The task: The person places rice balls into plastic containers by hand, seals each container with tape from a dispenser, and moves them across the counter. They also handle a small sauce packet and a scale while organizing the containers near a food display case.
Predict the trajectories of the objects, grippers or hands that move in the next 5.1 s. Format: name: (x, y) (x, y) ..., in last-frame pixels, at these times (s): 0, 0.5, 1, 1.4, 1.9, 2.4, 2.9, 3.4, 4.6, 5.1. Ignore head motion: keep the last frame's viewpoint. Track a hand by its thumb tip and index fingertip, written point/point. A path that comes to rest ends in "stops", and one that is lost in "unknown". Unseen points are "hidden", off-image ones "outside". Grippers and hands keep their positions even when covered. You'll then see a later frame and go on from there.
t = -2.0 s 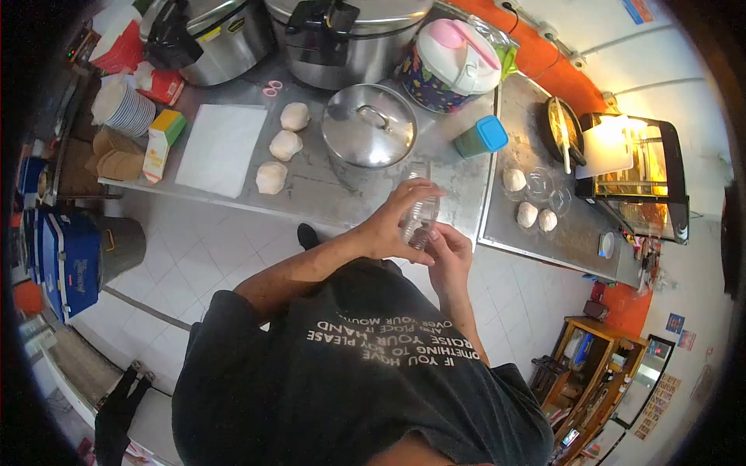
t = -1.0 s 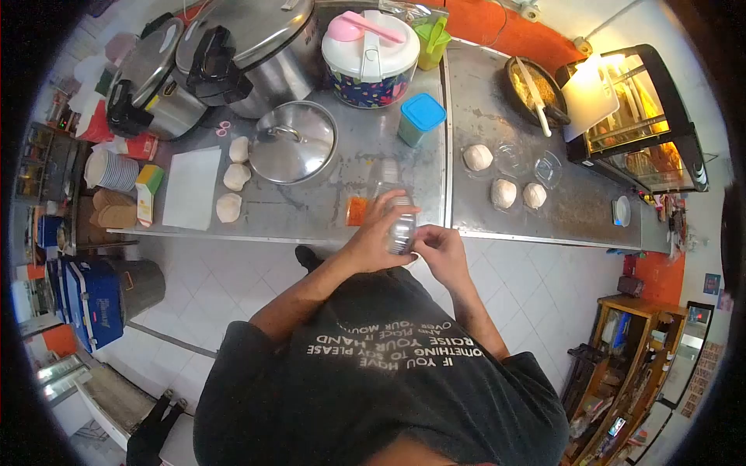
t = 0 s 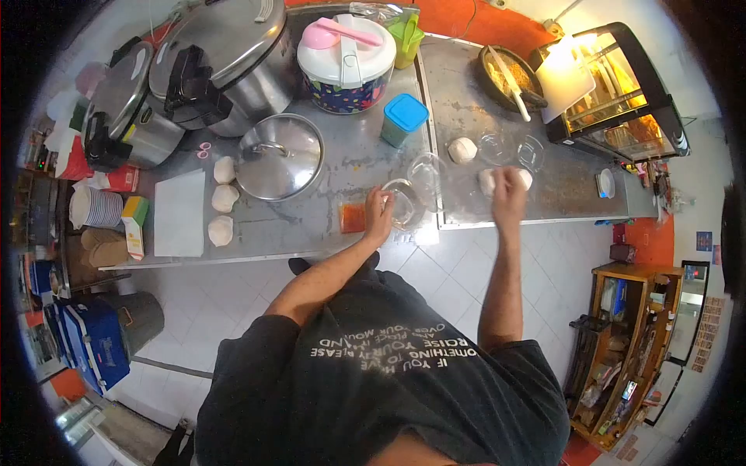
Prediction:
clear plastic clamshell container: (480, 192) (470, 198) (525, 171) (246, 257) (172, 276) (204, 241) (209, 237) stops
wrapped white rice ball: (220, 231) (220, 231) (220, 231) (220, 231) (215, 227) (209, 252) (218, 243) stops
wrapped white rice ball: (224, 198) (224, 198) (224, 198) (224, 198) (224, 198) (224, 198) (222, 197) (323, 254) (417, 246) (411, 234)
left hand: (390, 202)/(390, 192) (405, 215)/(413, 199) (395, 186)/(380, 169) (235, 244)/(231, 220) (188, 286)/(178, 274) (211, 259)/(205, 239) (200, 251)/(194, 246) (287, 226)/(289, 218) (412, 204)/(412, 199) (305, 263)/(305, 262)
right hand: (500, 172)/(498, 175) (464, 188)/(463, 192) (567, 184)/(563, 188) (267, 291)/(257, 282) (205, 242)/(210, 216) (207, 267)/(195, 249) (214, 213)/(211, 191) (318, 252)/(318, 238) (415, 243)/(412, 220) (408, 226)/(403, 221)

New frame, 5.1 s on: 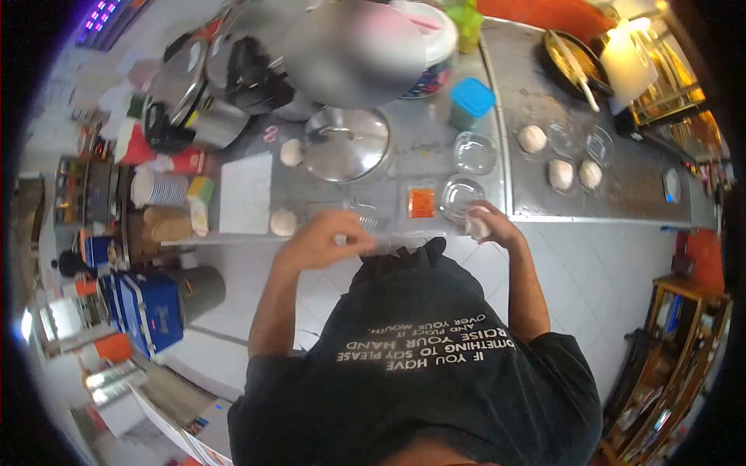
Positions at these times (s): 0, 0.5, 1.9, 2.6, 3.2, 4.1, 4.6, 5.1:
clear plastic clamshell container: (275, 218) (275, 218) (284, 224) (285, 226) (285, 226) (285, 223) (291, 230) (288, 235)
clear plastic clamshell container: (359, 218) (323, 209) (333, 217) (311, 196) (333, 205) (355, 210) (294, 214) (288, 223)
wrapped white rice ball: (478, 223) (308, 211) (296, 204) (299, 200) (324, 205) (347, 208) (286, 213) (281, 223)
left hand: (366, 244)/(366, 243) (347, 261)/(346, 259) (281, 249)/(273, 242) (280, 198)/(280, 194) (305, 199)/(308, 200) (263, 227)/(245, 221) (269, 229)/(267, 231) (258, 229)/(268, 226)
right hand: (475, 214)/(470, 208) (305, 229)/(299, 204) (343, 239)/(349, 244) (295, 215)/(287, 200) (333, 199)/(343, 194) (359, 208)/(359, 210) (299, 206)/(298, 206) (282, 208)/(287, 199)

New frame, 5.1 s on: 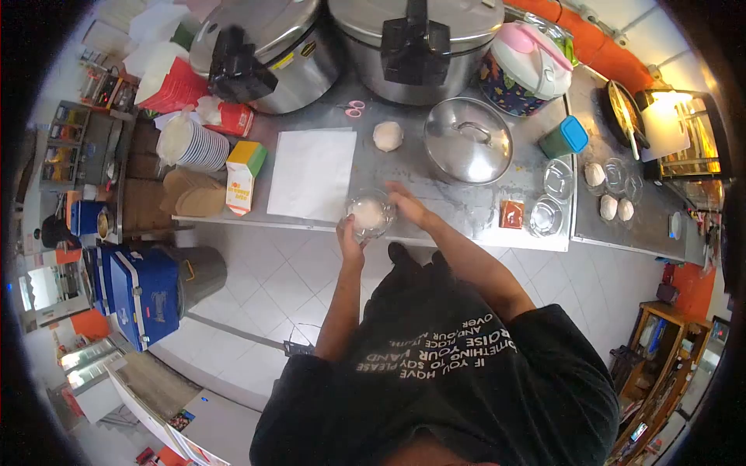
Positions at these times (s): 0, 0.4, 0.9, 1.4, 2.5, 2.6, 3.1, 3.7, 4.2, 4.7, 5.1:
stack of clear plastic containers: (551, 199) (551, 199) (551, 199) (551, 199) (554, 198) (545, 197) (546, 210) (554, 220) (551, 232) (374, 223) (135, 277)
clear plastic clamshell container: (365, 227) (387, 238) (572, 223) (592, 209) stops
clear plastic clamshell container: (371, 213) (390, 226) (578, 216) (595, 201) stops
clear plastic clamshell container: hidden hidden hidden hidden hidden hidden hidden hidden hidden (558, 179) (475, 199)
wrapped white rice ball: (369, 213) (394, 224) (584, 215) (599, 201) stops
left hand: (348, 217)/(352, 214) (382, 224)/(395, 217) (589, 205)/(582, 205) (612, 189)/(590, 178) (490, 207)/(482, 202) (477, 209)/(472, 207) (570, 244)/(575, 183) (588, 266)/(603, 202) (583, 275)/(602, 225) (347, 304)/(340, 235) (141, 326)/(128, 309)
right hand: (388, 197)/(387, 187) (420, 214)/(411, 207) (611, 222)/(602, 215) (621, 209)/(631, 199) (563, 228)/(563, 221) (540, 232)/(540, 225) (579, 220)/(568, 214) (595, 239)/(584, 229) (589, 254)/(587, 254) (626, 192)/(619, 190) (541, 169)/(535, 180)

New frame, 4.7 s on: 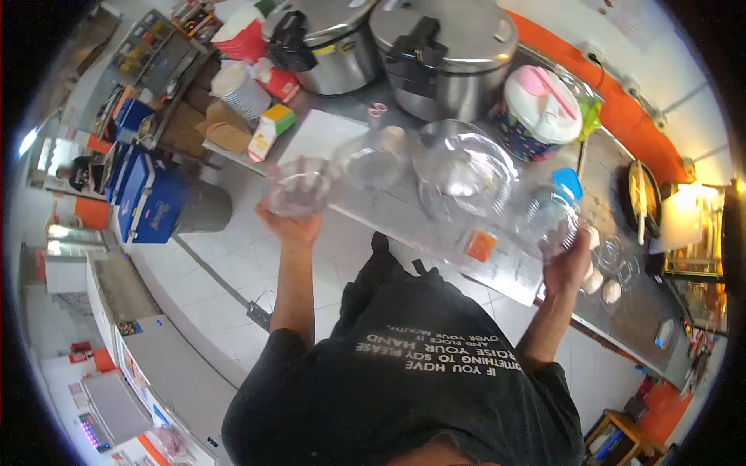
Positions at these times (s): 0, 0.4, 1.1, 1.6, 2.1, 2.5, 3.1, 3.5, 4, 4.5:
stack of clear plastic containers: (326, 178) (153, 157) (244, 120) (229, 105) hidden hidden hidden hidden hidden hidden
clear plastic clamshell container: (513, 200) (419, 191) (355, 175) (347, 170) (346, 167) (362, 188) (456, 293) (574, 356) (620, 383) (654, 385)
wrapped white rice ball: (393, 141) (393, 141) (393, 141) (389, 134) (351, 175) (362, 187) (454, 292) (576, 358) (623, 383) (655, 385)
left hand: (262, 202)/(286, 162) (137, 191)/(136, 176) (221, 148)/(225, 143) (254, 170)/(253, 163) (324, 152)/(326, 141) (357, 188)/(351, 172) (449, 290)/(449, 274) (562, 313)/(556, 311) (632, 387)/(634, 373) (663, 391)/(663, 382)
right hand: (580, 223)/(572, 220) (471, 164)/(462, 173) (357, 202)/(354, 193) (374, 136)/(389, 118) (340, 179)/(346, 164) (392, 190)/(385, 197) (465, 302)/(477, 288) (586, 378)/(590, 364) (631, 398)/(630, 395) (655, 403)/(655, 400)

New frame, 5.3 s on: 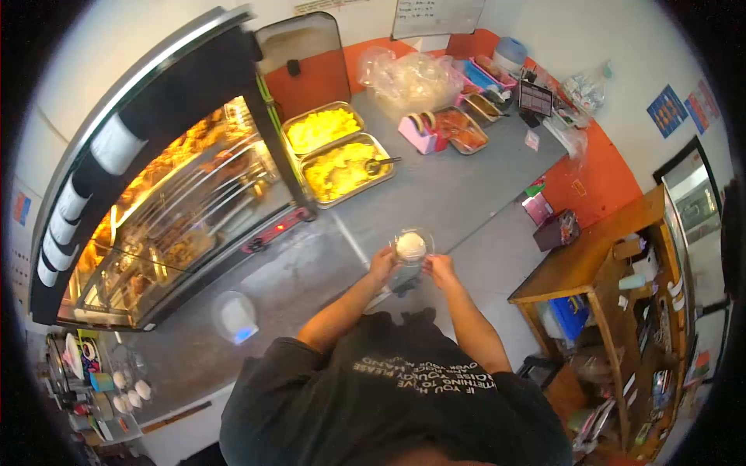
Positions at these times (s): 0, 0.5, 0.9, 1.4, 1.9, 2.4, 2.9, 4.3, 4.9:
clear plastic clamshell container: (410, 247) (411, 216) (405, 201) (403, 208) (403, 207) (398, 203) (398, 204) (409, 209) (407, 210)
wrapped white rice ball: (410, 246) (413, 212) (405, 196) (402, 204) (403, 204) (399, 198) (399, 198) (411, 204) (410, 204)
left hand: (397, 253)/(399, 245) (417, 230)/(419, 234) (410, 212)/(411, 215) (412, 219)/(414, 222) (414, 217)/(415, 221) (410, 211)/(411, 212) (412, 212)/(409, 215) (411, 207)/(395, 198) (423, 207)/(409, 192)
right hand: (427, 256)/(425, 256) (432, 217)/(431, 220) (429, 192)/(426, 195) (438, 140)/(438, 140) (441, 145)/(442, 147) (418, 199)/(421, 205) (424, 195)/(429, 201) (438, 145)/(439, 146) (431, 160)/(433, 160)

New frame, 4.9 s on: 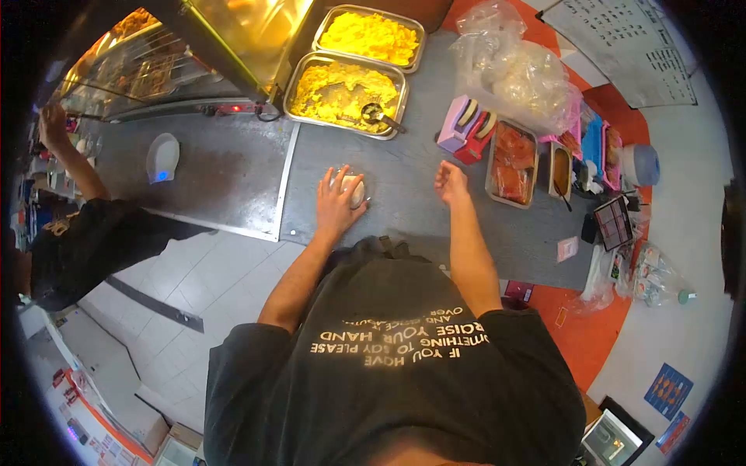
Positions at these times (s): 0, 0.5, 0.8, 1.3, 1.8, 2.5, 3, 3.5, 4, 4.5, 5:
clear plastic clamshell container: (351, 190) (350, 191) (350, 191) (357, 192) (369, 193) (369, 191) (367, 191) (365, 193) (430, 209) (441, 214) (441, 214)
wrapped white rice ball: (352, 189) (351, 190) (352, 190) (357, 192) (370, 192) (370, 190) (368, 190) (365, 192) (430, 209) (441, 214) (441, 214)
left hand: (364, 203)/(362, 177) (363, 208)/(362, 177) (365, 209)/(363, 176) (369, 216)/(368, 175) (379, 216)/(382, 176) (379, 211)/(376, 179) (381, 212)/(375, 181) (378, 212)/(366, 178) (419, 218)/(404, 191) (200, 291)/(203, 277) (114, 271)/(118, 264)
right hand: (442, 163)/(443, 166) (369, 201)/(374, 207) (378, 204)/(375, 204) (397, 186)/(395, 187) (481, 143)/(476, 146) (456, 157)/(455, 158) (392, 188)/(400, 191) (386, 185)/(386, 191) (454, 214)/(451, 212) (269, 222)/(278, 212) (149, 209)/(151, 210)

